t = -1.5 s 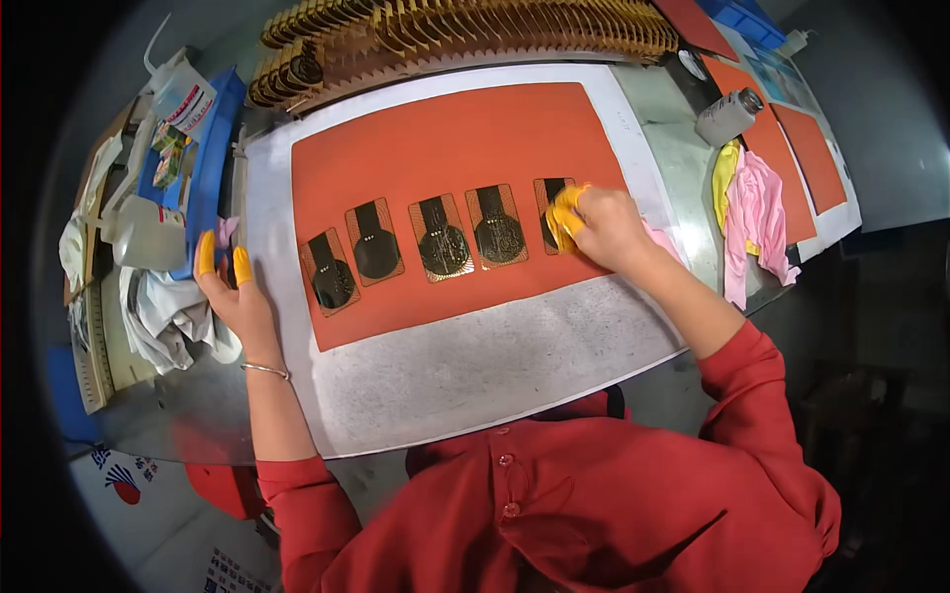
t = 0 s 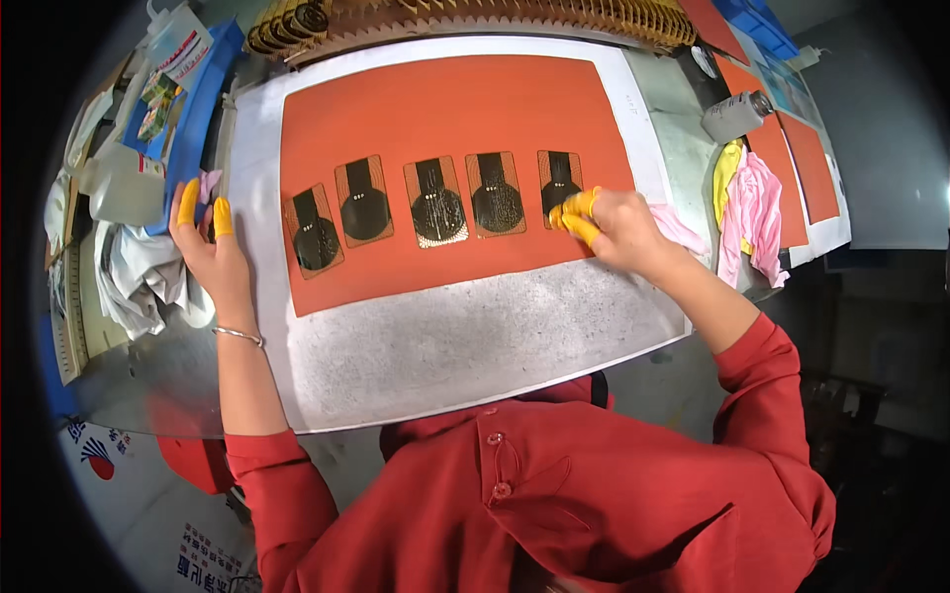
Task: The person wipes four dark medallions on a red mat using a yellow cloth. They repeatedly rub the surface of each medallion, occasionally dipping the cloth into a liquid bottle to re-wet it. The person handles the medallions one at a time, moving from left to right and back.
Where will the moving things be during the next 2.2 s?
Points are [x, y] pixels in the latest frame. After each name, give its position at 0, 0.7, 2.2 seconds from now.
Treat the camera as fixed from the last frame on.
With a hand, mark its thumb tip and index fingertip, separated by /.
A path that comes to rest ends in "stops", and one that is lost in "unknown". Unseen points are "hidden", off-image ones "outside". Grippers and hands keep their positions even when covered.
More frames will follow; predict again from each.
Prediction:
small yellow wiping cloth: [561, 216] [562, 181] [556, 210]
right hand: [570, 215]/[569, 209] [558, 154]/[560, 147] [565, 206]/[562, 200]

